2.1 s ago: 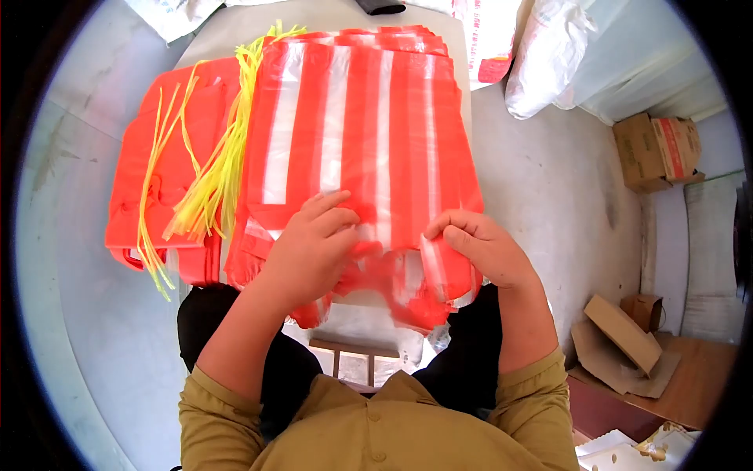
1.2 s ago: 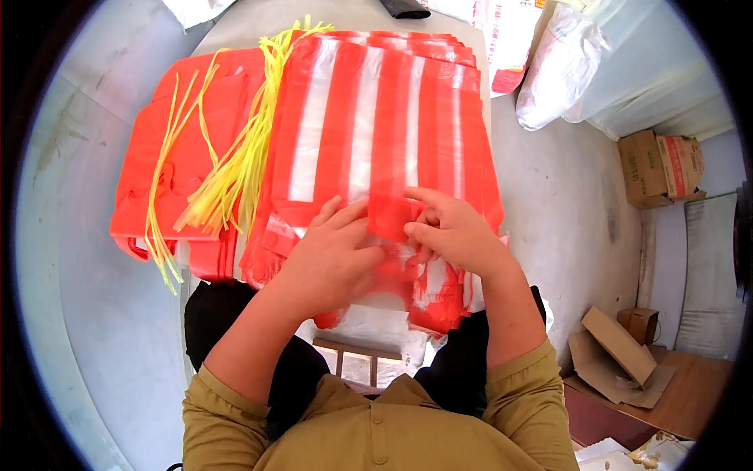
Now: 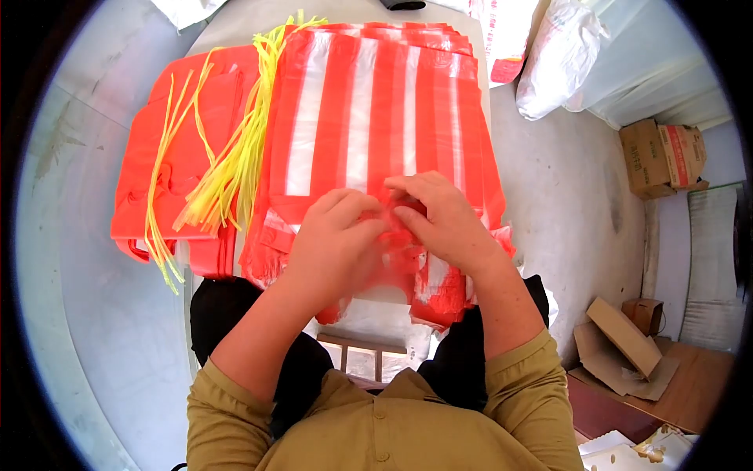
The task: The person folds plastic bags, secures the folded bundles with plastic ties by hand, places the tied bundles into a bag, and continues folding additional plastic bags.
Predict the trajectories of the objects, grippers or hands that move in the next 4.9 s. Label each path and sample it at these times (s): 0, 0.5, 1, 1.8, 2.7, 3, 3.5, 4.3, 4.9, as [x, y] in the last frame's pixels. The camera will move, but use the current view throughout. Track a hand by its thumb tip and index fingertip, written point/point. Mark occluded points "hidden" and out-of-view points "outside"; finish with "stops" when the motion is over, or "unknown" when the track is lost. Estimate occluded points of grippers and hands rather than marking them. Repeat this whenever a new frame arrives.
red and white striped plastic bag: [379, 134] [379, 135] [379, 132] [372, 131] [367, 150] [371, 149] [373, 144] [379, 149] [382, 148]
left hand: [377, 239]/[383, 225] [379, 214]/[372, 210] [366, 230]/[376, 204] [336, 214]/[350, 192] [300, 229]/[299, 213] [299, 210]/[291, 213] [290, 200]/[281, 190] [290, 228]/[285, 211] [294, 242]/[297, 205]
right hand: [403, 209]/[392, 183] [417, 222]/[411, 207] [402, 241]/[393, 219] [421, 218]/[402, 198] [431, 225]/[424, 221] [425, 191]/[421, 185] [472, 202]/[468, 187] [482, 193]/[476, 193] [478, 224]/[472, 194]

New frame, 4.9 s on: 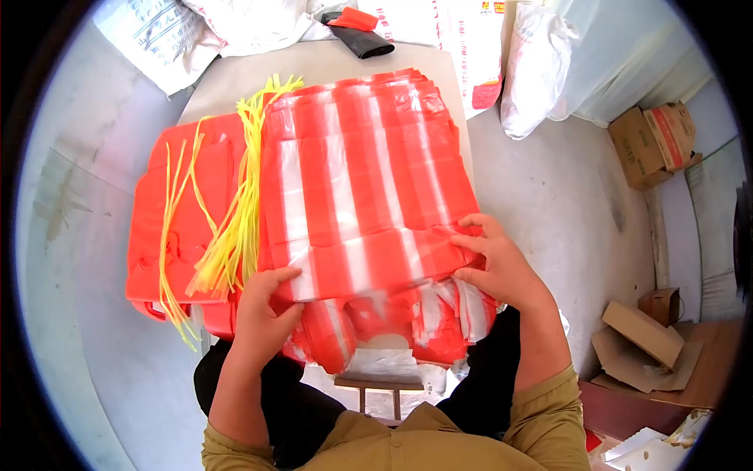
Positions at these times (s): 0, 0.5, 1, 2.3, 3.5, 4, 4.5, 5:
red and white striped plastic bag: [362, 212] [370, 213] [379, 245] [378, 246] [371, 242] [373, 242] [379, 255] [375, 245]
left hand: [295, 304]/[293, 273] [282, 298]/[291, 266] [287, 286]/[286, 281] [283, 245]/[279, 234] [312, 289]/[316, 255] [297, 278]/[303, 249] [281, 268]/[284, 257] [279, 241]/[273, 231]
right hand: [463, 268]/[455, 240] [474, 252]/[454, 232] [484, 246]/[478, 243] [463, 212]/[466, 212] [452, 268]/[430, 230] [463, 260]/[439, 222] [476, 252]/[464, 242] [464, 207]/[465, 197]

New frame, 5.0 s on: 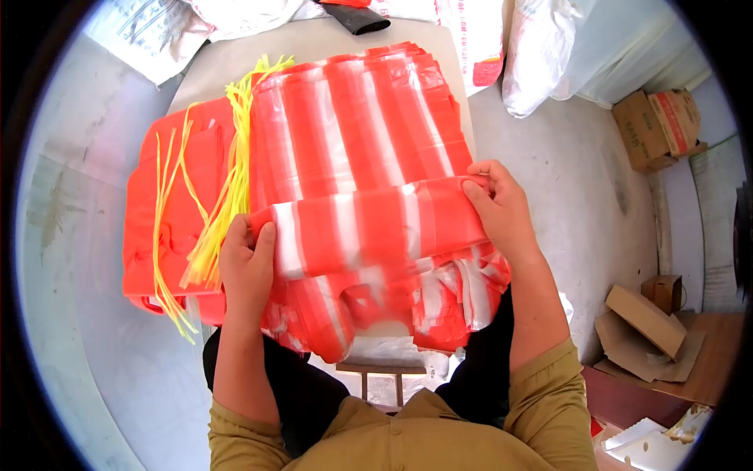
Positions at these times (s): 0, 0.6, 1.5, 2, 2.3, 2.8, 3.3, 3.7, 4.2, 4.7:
red and white striped plastic bag: [371, 228] [373, 225] [369, 223] [370, 224] [370, 224] [367, 224] [383, 186] [369, 211] [369, 213] [375, 220]
left hand: [269, 227]/[263, 217] [344, 255]/[358, 216] [330, 249]/[342, 219] [328, 250]/[342, 219] [328, 249]/[342, 219] [310, 246]/[323, 219] [354, 273]/[342, 226] [365, 281]/[338, 221] [380, 288]/[344, 233] [386, 302]/[350, 246]
right hand: [466, 186]/[467, 175] [391, 250]/[371, 209] [420, 229]/[393, 207] [418, 230]/[397, 207] [418, 230]/[396, 208] [430, 229]/[410, 206] [461, 164]/[475, 130] [403, 207]/[400, 164] [367, 231]/[384, 175] [371, 220]/[396, 159]

